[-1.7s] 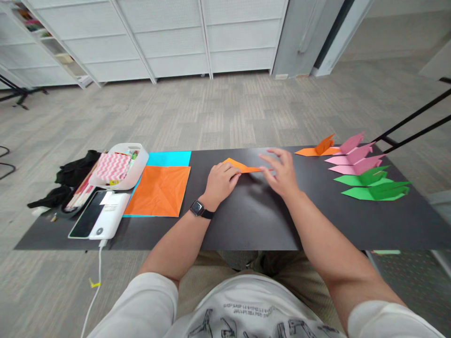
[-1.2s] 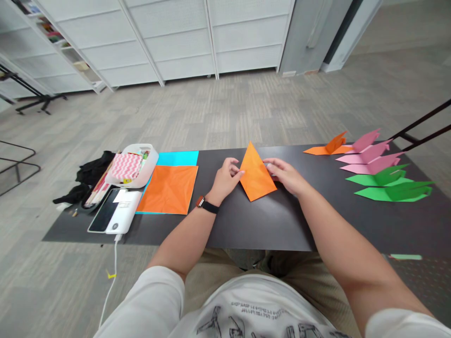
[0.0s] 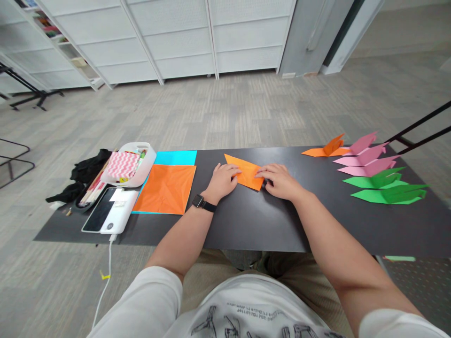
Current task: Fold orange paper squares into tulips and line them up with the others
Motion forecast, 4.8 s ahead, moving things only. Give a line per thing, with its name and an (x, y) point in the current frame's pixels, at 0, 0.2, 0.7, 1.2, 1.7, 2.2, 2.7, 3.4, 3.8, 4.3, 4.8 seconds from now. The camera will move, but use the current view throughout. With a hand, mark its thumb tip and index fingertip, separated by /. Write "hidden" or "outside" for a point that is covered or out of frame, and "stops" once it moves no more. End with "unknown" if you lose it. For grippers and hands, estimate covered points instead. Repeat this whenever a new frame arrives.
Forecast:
left hand: (235, 177)/(243, 175) (237, 178)/(243, 176) (247, 188)/(243, 180) (247, 186)/(245, 183) (247, 187)/(246, 183) (250, 191)/(250, 180) (250, 190)/(251, 184) (251, 190)/(251, 178) stops
right hand: (269, 183)/(253, 179) (266, 182)/(252, 178) (267, 177)/(258, 176) (267, 177)/(264, 177) (267, 175)/(265, 176) (266, 175)/(264, 172) (264, 174)/(262, 174) (254, 180)/(255, 162) (253, 183)/(257, 160) (260, 176)/(269, 157) (273, 168)/(283, 156)

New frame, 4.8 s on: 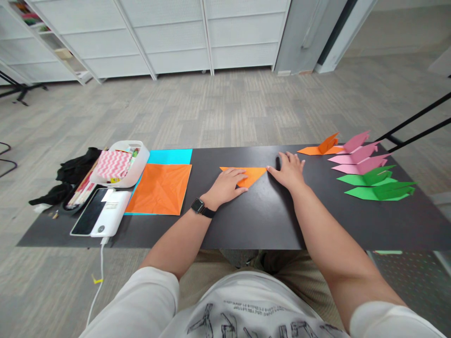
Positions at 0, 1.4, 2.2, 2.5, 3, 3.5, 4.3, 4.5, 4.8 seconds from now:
folded orange paper: (249, 176) (250, 175) (249, 169) (248, 160) (251, 163) (251, 163) (251, 172) stops
left hand: (247, 189)/(249, 178) (248, 189)/(249, 179) (237, 177)/(243, 170) (242, 175)/(235, 160) (239, 170)/(237, 172) (238, 168)/(237, 170) (238, 170)/(240, 169) stops
right hand: (269, 167)/(279, 154) (262, 170)/(263, 159) (262, 170)/(263, 171) (265, 165)/(266, 167) (263, 169)/(262, 158) (266, 167)/(262, 167) (264, 172)/(260, 167) (262, 173)/(259, 167) (261, 176)/(257, 165)

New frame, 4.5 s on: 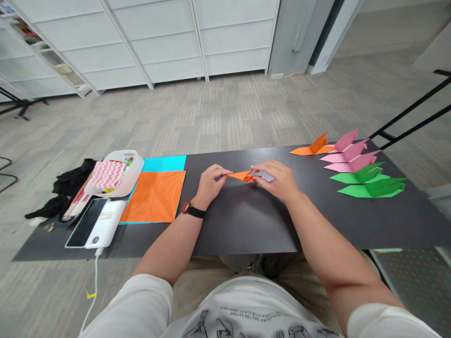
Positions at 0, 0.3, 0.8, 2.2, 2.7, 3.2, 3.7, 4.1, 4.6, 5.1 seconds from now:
folded orange paper: (242, 176) (243, 178) (243, 180) (244, 184) (237, 180) (240, 198) (243, 194) stops
left hand: (228, 174)/(233, 174) (229, 175)/(233, 175) (229, 169)/(233, 169) (230, 171)/(234, 176) (222, 165)/(225, 169) (238, 179)/(239, 177) (237, 184)/(238, 173) (237, 184)/(242, 179) (237, 186)/(242, 182) (231, 189)/(236, 185)
right hand: (253, 177)/(249, 170) (252, 179)/(247, 169) (252, 176)/(246, 176) (252, 176)/(248, 168) (262, 166)/(256, 158) (246, 187)/(243, 174) (249, 182)/(242, 174) (247, 184)/(240, 177) stops

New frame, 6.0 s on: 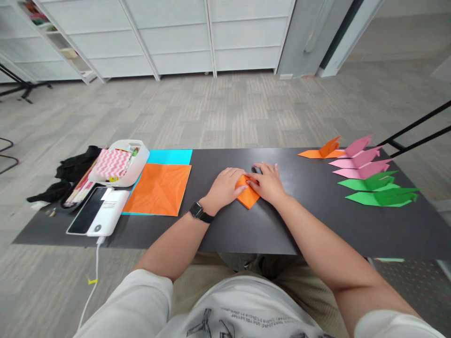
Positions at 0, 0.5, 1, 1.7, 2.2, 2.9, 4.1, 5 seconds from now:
folded orange paper: (247, 192) (247, 191) (248, 190) (249, 189) (244, 189) (247, 184) stops
left hand: (245, 185)/(247, 176) (245, 188)/(247, 175) (245, 188)/(248, 174) (245, 188)/(248, 174) (236, 192)/(241, 170) (245, 193)/(250, 182) (241, 188)/(249, 182) (243, 192)/(248, 190)
right hand: (249, 181)/(245, 175) (251, 181)/(247, 177) (262, 186)/(257, 185) (258, 181)/(254, 176) (255, 185)/(251, 180) (254, 182)/(251, 175) (259, 182)/(251, 175) (256, 179)/(253, 179)

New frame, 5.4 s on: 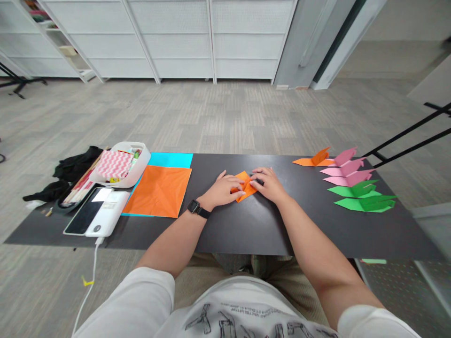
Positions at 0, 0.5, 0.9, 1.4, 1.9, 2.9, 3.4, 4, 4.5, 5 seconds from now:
left hand: (243, 193)/(243, 195) (241, 195)/(241, 195) (240, 196)/(241, 191) (240, 197)/(244, 192) (241, 195)/(247, 187) (241, 187)/(246, 183) (240, 186)/(245, 184) (241, 188)/(245, 184) (246, 198)/(246, 187) (246, 199)/(247, 188)
right hand: (252, 182)/(250, 182) (249, 182)/(250, 181) (248, 182)/(248, 182) (247, 182)/(248, 181) (249, 180)/(249, 180) (249, 179)/(248, 179) (247, 189)/(247, 180) (245, 197)/(247, 180) (250, 184)/(250, 175) (257, 173)/(259, 166)

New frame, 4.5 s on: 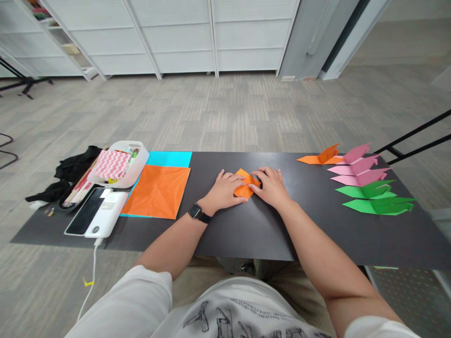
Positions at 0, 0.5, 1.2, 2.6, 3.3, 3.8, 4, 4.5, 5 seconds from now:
left hand: (246, 199)/(247, 187) (247, 200)/(247, 188) (223, 176)/(230, 175) (237, 186)/(236, 184) (236, 185)/(233, 181) (238, 188)/(239, 183) (240, 193)/(241, 183) (243, 192)/(244, 182) (240, 190)/(244, 188)
right hand: (251, 184)/(251, 174) (259, 172)/(260, 164) (252, 185)/(248, 183) (250, 191)/(242, 186) (247, 192)/(243, 189) (247, 191)/(243, 188) (248, 190)/(244, 187) (249, 188)/(243, 184) (251, 186)/(243, 182)

